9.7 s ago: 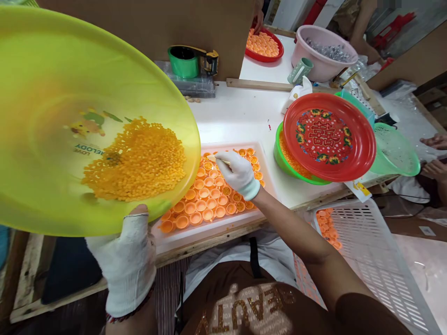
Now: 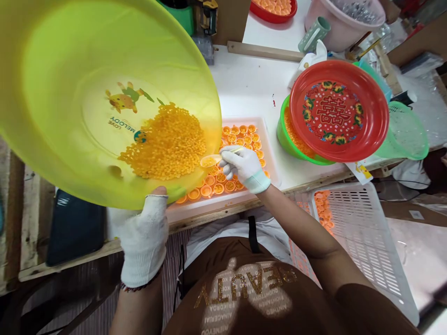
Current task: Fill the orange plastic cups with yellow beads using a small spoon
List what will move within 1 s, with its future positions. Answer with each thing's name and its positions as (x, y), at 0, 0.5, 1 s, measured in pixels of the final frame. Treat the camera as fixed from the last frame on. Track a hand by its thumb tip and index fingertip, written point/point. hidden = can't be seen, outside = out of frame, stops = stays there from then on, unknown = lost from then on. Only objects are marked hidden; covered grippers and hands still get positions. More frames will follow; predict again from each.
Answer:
yellow-green basin of yellow beads: (112, 98) (100, 103) (140, 100)
small pale spoon: (216, 159) (223, 170) (208, 160)
left hand: (164, 186)/(146, 176) (156, 184)/(135, 174) (176, 186)/(162, 179)
right hand: (220, 153)/(221, 153) (225, 171)/(220, 172) (209, 155)/(212, 154)

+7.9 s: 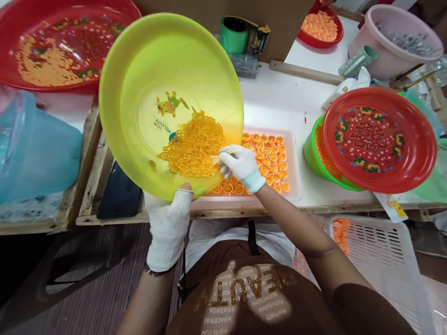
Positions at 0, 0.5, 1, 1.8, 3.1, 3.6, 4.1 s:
yellow-green basin of yellow beads: (172, 107) (85, 99) (117, 98) (75, 95) (99, 94) (148, 106) hidden
small pale spoon: (219, 158) (221, 164) (220, 151) (227, 155) (230, 155) (211, 148) (233, 144)
left hand: (189, 183)/(172, 171) (154, 187)/(130, 177) (168, 187)/(143, 173) (148, 186)/(123, 174) (158, 182)/(134, 167) (177, 182)/(153, 168) unknown
right hand: (220, 156)/(220, 154) (224, 162)/(223, 163) (223, 151)/(218, 153) (226, 158)/(223, 162) (233, 154)/(229, 157) (213, 147)/(212, 146) (230, 145)/(227, 147)

